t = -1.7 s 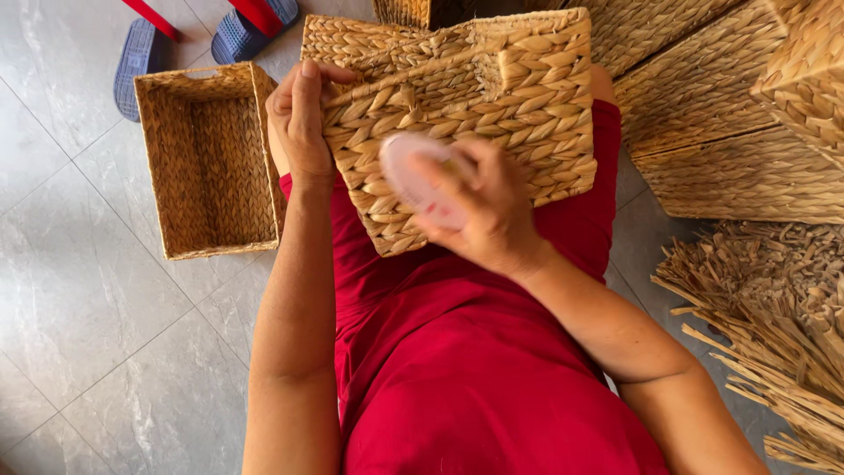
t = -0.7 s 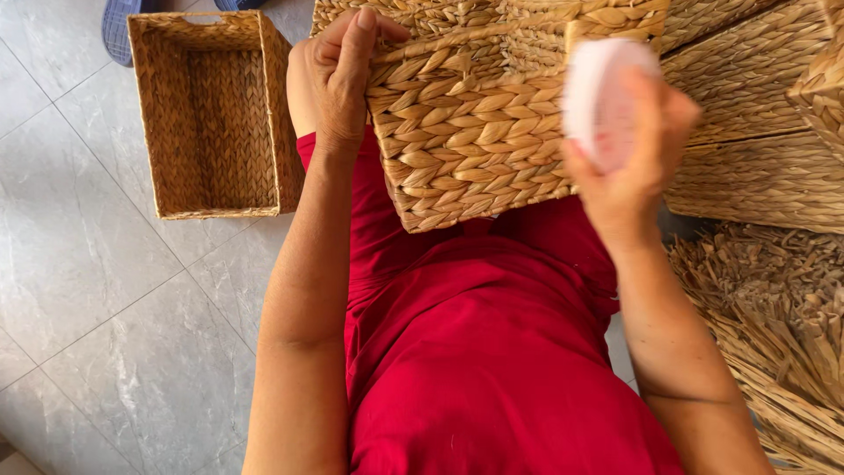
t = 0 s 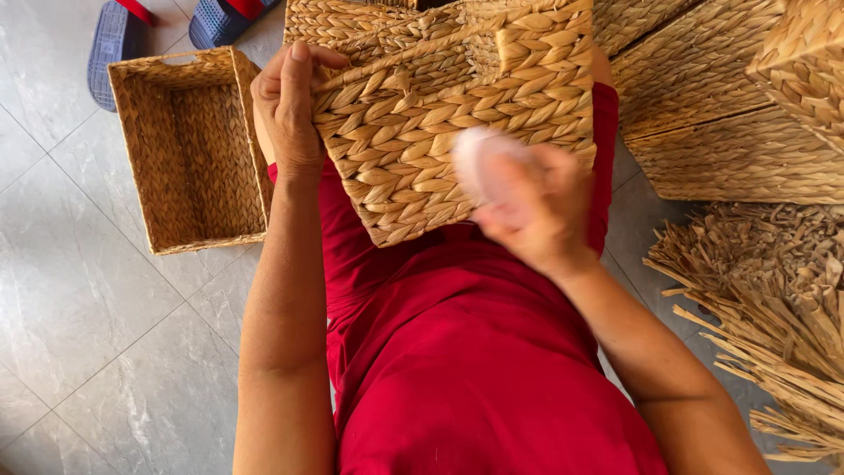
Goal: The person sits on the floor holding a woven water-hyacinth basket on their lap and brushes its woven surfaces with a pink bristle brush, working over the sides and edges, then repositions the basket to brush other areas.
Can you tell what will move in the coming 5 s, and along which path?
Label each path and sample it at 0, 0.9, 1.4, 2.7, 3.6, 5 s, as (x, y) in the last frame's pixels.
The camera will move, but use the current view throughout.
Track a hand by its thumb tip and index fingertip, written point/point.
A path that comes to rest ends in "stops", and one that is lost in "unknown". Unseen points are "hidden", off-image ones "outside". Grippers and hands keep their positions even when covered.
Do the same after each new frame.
rectangular woven water-hyacinth basket: (459, 116) (460, 106) (455, 100) (458, 113) (476, 104) (476, 123)
pink oval bristle brush: (498, 177) (618, 64) (337, 148) (611, 129) (791, 61) (694, 72)
left hand: (295, 47)/(335, 63) (296, 37)/(343, 55) (289, 31)/(335, 49) (500, 9)/outside (203, 6)/(238, 69) (264, 62)/(284, 82)
right hand: (475, 202)/(505, 154) (566, 97)/(638, 46) (352, 194)/(346, 127) (593, 145)/(640, 100) (824, 92)/(825, 31) (638, 105)/(721, 54)

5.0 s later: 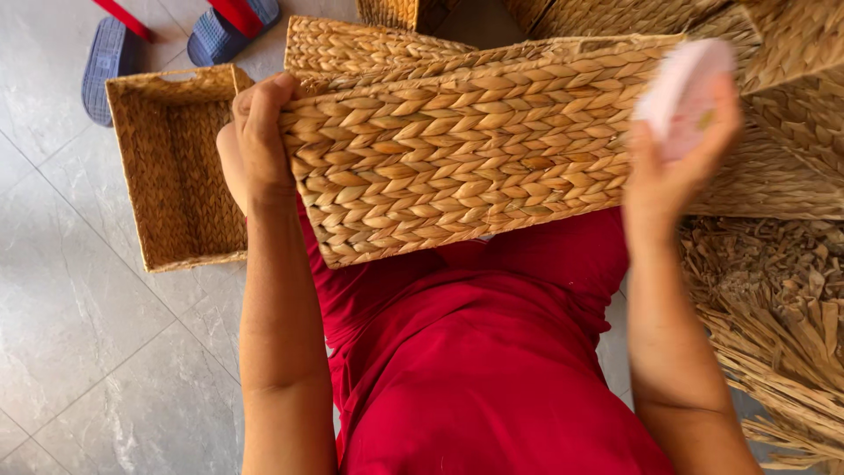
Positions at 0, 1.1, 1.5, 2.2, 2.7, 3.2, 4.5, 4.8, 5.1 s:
rectangular woven water-hyacinth basket: (481, 145) (488, 145) (486, 151) (476, 145) (488, 142) (487, 143) (499, 138) (486, 142) (481, 142)
pink oval bristle brush: (686, 100) (382, 208) (612, 185) (560, 138) (427, 160) (636, 112) (327, 247) (537, 193) (632, 162)
left hand: (278, 86)/(295, 105) (280, 73)/(298, 100) (277, 70)/(302, 97) (269, 72)/(296, 101) (272, 69)/(299, 92) (274, 68)/(305, 95) (277, 68)/(307, 84) (268, 70)/(305, 95) (265, 70)/(299, 99)
right hand: (633, 130)/(711, 85) (389, 238)/(399, 179) (576, 208)/(628, 171) (536, 165)/(582, 119) (419, 194)/(449, 133) (589, 148)/(647, 93) (348, 277)/(329, 223) (517, 220)/(556, 173) (587, 180)/(663, 148)

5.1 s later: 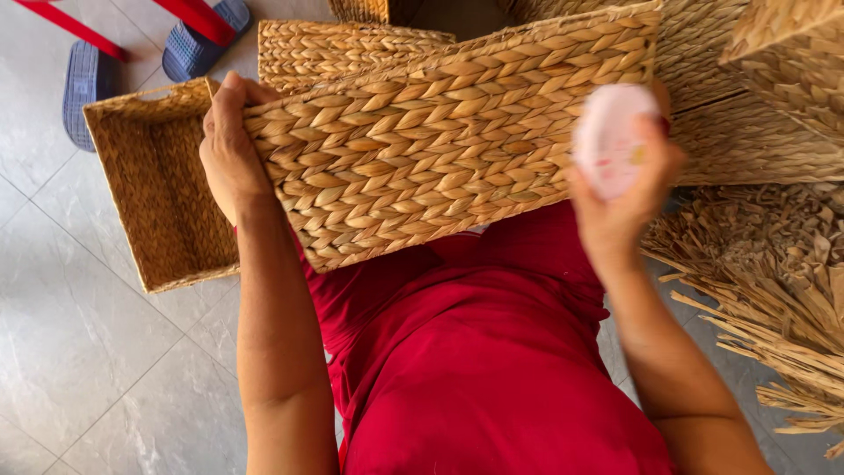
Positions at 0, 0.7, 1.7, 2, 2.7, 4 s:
rectangular woven water-hyacinth basket: (459, 135) (452, 136) (452, 136) (447, 135) (455, 136) (479, 133)
pink oval bristle brush: (616, 140) (666, 77) (478, 154) (589, 113) (556, 172) (370, 142)
left hand: (226, 85)/(268, 109) (222, 83)/(264, 110) (264, 81)/(279, 95) (274, 85)/(271, 110) (289, 81)/(285, 96) (268, 56)/(305, 90)
right hand: (573, 162)/(646, 123) (607, 107)/(690, 60) (451, 189)/(506, 133) (551, 148)/(615, 101) (526, 198)/(582, 154) (357, 191)/(381, 118)

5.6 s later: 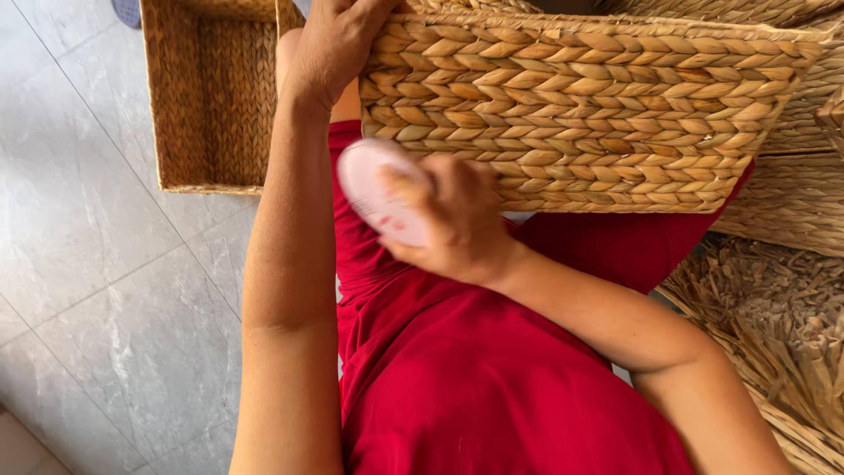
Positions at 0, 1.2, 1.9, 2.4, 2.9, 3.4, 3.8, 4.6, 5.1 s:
rectangular woven water-hyacinth basket: hidden (544, 118) (539, 112) (557, 115) (554, 118) (561, 114) (559, 118) (545, 114) (532, 114)
pink oval bristle brush: (389, 193) (628, 126) (679, 79) (524, 76) (672, 89) (401, 148) (616, 169) (499, 170) (622, 154)
right hand: (396, 237)/(401, 174) (580, 158)/(665, 112) (624, 116)/(726, 66) (480, 119)/(563, 53) (610, 122)/(705, 78) (395, 193)/(426, 122) (570, 203)/(647, 156) (485, 206)/(528, 155) (573, 183)/(668, 147)

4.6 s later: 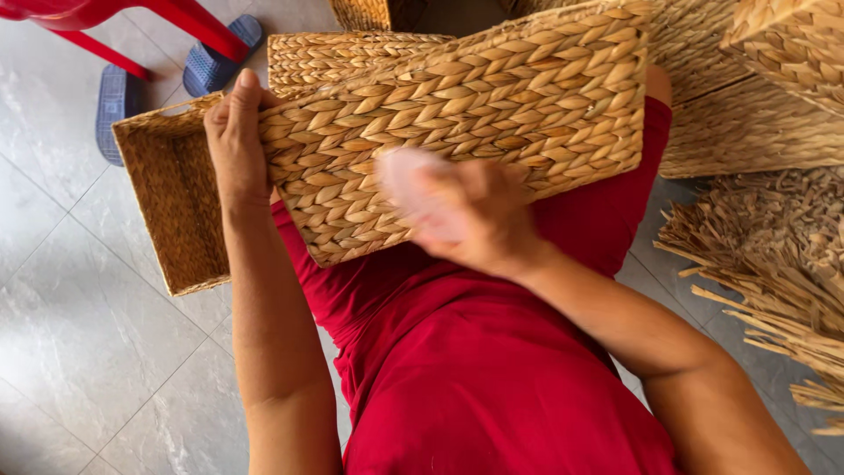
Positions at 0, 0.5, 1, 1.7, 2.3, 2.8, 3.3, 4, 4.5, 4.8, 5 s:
rectangular woven water-hyacinth basket: (462, 128) (451, 132) (450, 131) (444, 135) (457, 127) (480, 122) (478, 123) (458, 108) stops
pink oval bristle brush: (422, 193) (529, 143) (649, 46) (655, 130) (542, 118) (311, 170) (534, 147) (451, 153) stops
left hand: (242, 79)/(275, 108) (234, 81)/(265, 107) (243, 83)/(267, 110) (236, 83)/(264, 110) (244, 77)/(269, 102) (249, 68)/(292, 98) (255, 76)/(296, 96) (293, 59)/(300, 31) outside unknown
right hand: (427, 228)/(435, 174) (501, 181)/(561, 125) (593, 85)/(670, 24) (602, 161)/(674, 118) (508, 160)/(562, 104) (325, 219)/(322, 144) (497, 191)/(542, 128) (437, 197)/(463, 124) stops

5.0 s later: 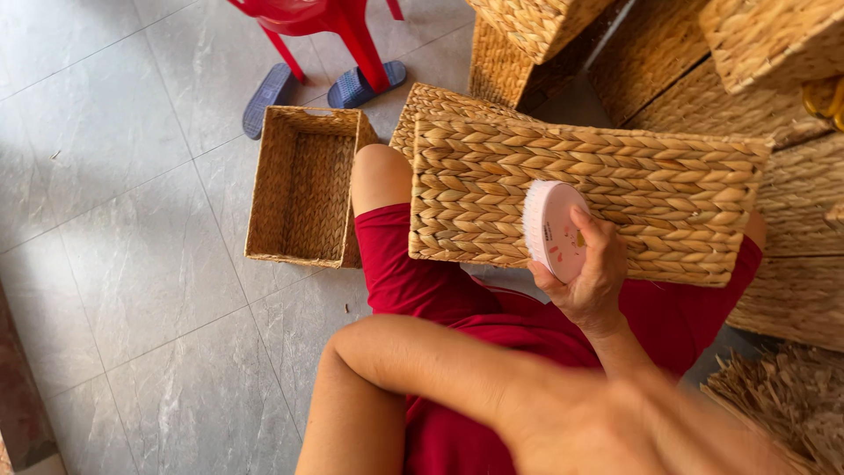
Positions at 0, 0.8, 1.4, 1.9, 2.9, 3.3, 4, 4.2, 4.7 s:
rectangular woven water-hyacinth basket: (583, 195) (543, 204) (597, 202) (552, 208) (553, 210) (542, 207) (560, 206) (577, 209) (568, 194)
pink oval bristle brush: (557, 231) (762, 279) outside (713, 269) (595, 228) (601, 212) (509, 257) (698, 255) (469, 270)
left hand: outside (712, 153)/(658, 160) (744, 191)/(696, 171) (464, 113)/(467, 144) (452, 137)/(446, 162) (443, 140)/(433, 167) (450, 129)/(439, 157) (458, 134)/(449, 159) (448, 129)/(444, 150)
right hand: (530, 263)/(579, 213) (712, 290)/(790, 276) outside (728, 298)/(767, 256) (553, 254)/(623, 215) (570, 236)/(635, 198) (501, 288)/(534, 245) (640, 284)/(714, 249) (466, 302)/(490, 251)

